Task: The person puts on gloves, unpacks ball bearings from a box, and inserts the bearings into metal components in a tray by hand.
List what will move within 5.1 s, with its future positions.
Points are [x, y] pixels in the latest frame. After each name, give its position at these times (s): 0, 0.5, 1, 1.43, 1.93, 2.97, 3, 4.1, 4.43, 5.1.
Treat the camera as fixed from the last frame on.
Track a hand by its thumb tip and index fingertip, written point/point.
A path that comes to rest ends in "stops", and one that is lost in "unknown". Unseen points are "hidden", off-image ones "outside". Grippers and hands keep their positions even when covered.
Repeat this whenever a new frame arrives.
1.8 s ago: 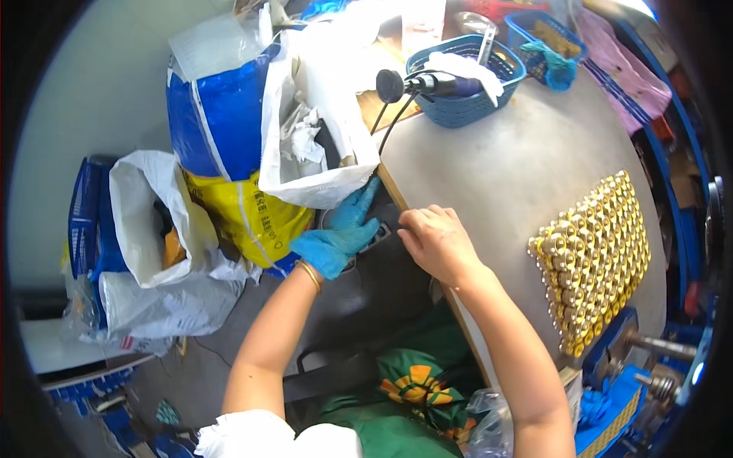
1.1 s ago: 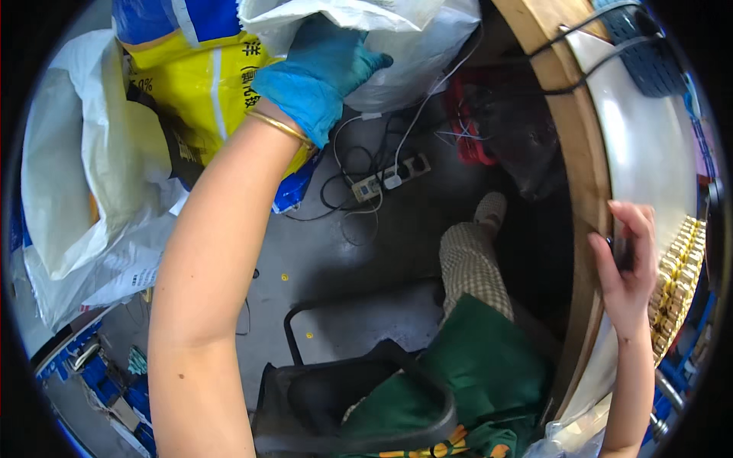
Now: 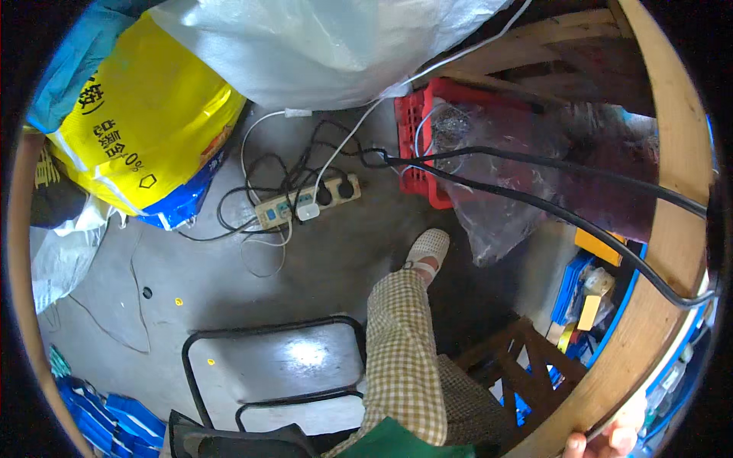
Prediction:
left hand: [330, 36]/[321, 0] [242, 141]/[228, 95] [204, 318]/[196, 184] unknown
right hand: [573, 441]/[594, 433] [574, 443]/[595, 438] [529, 451]/[561, 443] unknown

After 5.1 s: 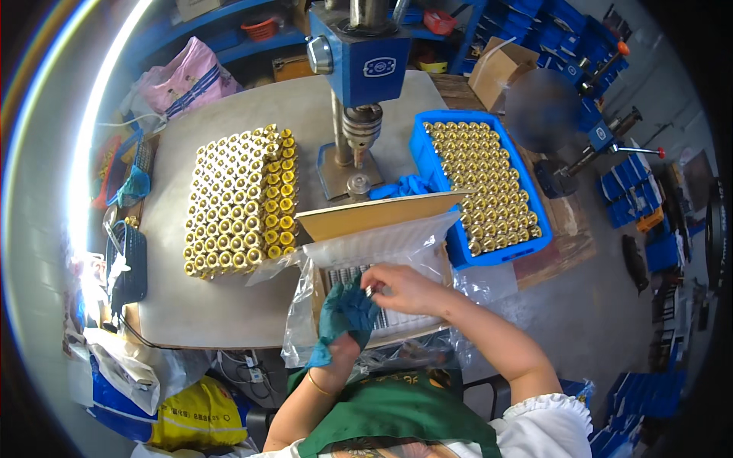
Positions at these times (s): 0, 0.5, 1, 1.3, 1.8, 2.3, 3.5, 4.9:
NMB cardboard box with hinged lid: [380, 220] [380, 220] [380, 220] [380, 220] [380, 220] [380, 220] [380, 220] [412, 276]
handful of small steel ball bearings: hidden [328, 294] [333, 288] [333, 312] [336, 301] [329, 310] [323, 309] [385, 272]
left hand: [338, 288]/[351, 276] [312, 281]/[327, 269] [317, 274]/[330, 258] [322, 296]/[330, 270] [309, 324]/[320, 303] [319, 298]/[336, 283] [305, 283]/[311, 274] [359, 235]/[366, 214]
right hand: [377, 295]/[368, 282] [389, 290]/[370, 268] [388, 288]/[369, 267] [386, 290]/[367, 267] [375, 316]/[368, 284] [371, 321]/[361, 287] [372, 319]/[364, 290] [415, 337]/[412, 301]

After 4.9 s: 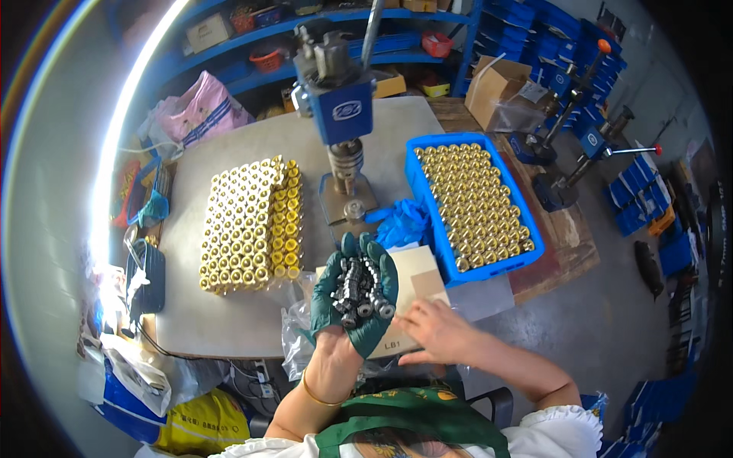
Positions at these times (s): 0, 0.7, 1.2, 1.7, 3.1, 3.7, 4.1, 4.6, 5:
NMB cardboard box with hinged lid: [401, 295] [374, 314] stops
handful of small steel ball bearings: [360, 290] [416, 211] [410, 236] [404, 226] [407, 226] [397, 225] [400, 227] [407, 220] [416, 227]
left hand: [336, 258]/[341, 239] [401, 193]/[409, 177] [401, 216]/[406, 207] [391, 203]/[400, 192] [396, 205]/[410, 194] [384, 206]/[392, 194] [389, 207]/[395, 195] [395, 199]/[407, 187] [406, 206]/[416, 192]
right hand: [403, 352]/[399, 318] [444, 229]/[445, 212] [415, 161]/[420, 161] [422, 200]/[414, 192] [424, 215]/[420, 208] [426, 200]/[420, 192] [437, 180]/[436, 173] [434, 170]/[438, 168] [436, 223]/[432, 209]

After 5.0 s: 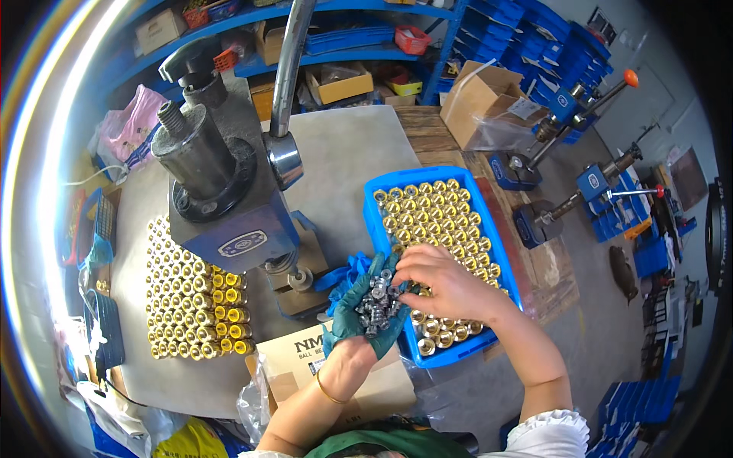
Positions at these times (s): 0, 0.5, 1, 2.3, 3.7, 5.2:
right hand: [404, 301]/[400, 284] [405, 250]/[408, 239] [430, 200]/[430, 193] [412, 301]/[409, 289] [440, 202]/[431, 188] [458, 193]/[456, 187]

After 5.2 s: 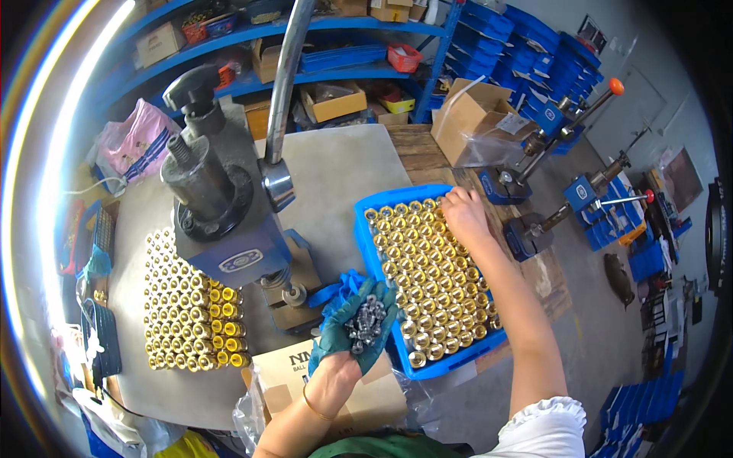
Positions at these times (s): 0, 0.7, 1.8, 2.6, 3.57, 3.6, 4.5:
left hand: [361, 296]/[370, 280] [363, 307]/[377, 295] [353, 298]/[362, 278] [364, 303]/[381, 293] [360, 303]/[376, 286] [362, 304]/[378, 287] [357, 297]/[371, 279]
right hand: [448, 208]/[445, 202] [392, 314]/[384, 302] [391, 243]/[391, 234] [391, 307]/[383, 297] [394, 320]/[389, 310] [395, 321]/[390, 311] [406, 246]/[405, 235]

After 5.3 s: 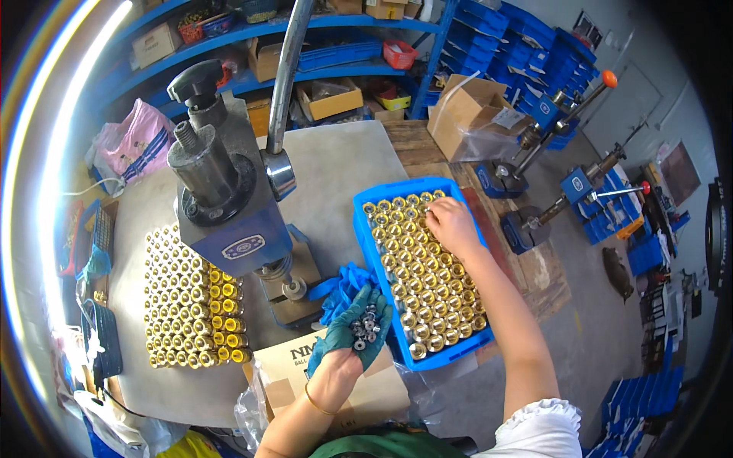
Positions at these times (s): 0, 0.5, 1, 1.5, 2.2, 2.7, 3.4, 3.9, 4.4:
left hand: [361, 299]/[368, 288] [361, 296]/[380, 278] [363, 294]/[378, 276] [365, 297]/[377, 275] [364, 300]/[384, 280] [365, 300]/[388, 280] [363, 307]/[376, 297] [358, 300]/[371, 285] [357, 301]/[369, 288]
right hand: [427, 217]/[425, 208] [400, 296]/[391, 284] [398, 309]/[394, 297] [442, 213]/[439, 208] [404, 292]/[409, 281] [445, 218]/[447, 214] [399, 249]/[400, 240] [387, 299]/[381, 289] [388, 239]/[386, 230]

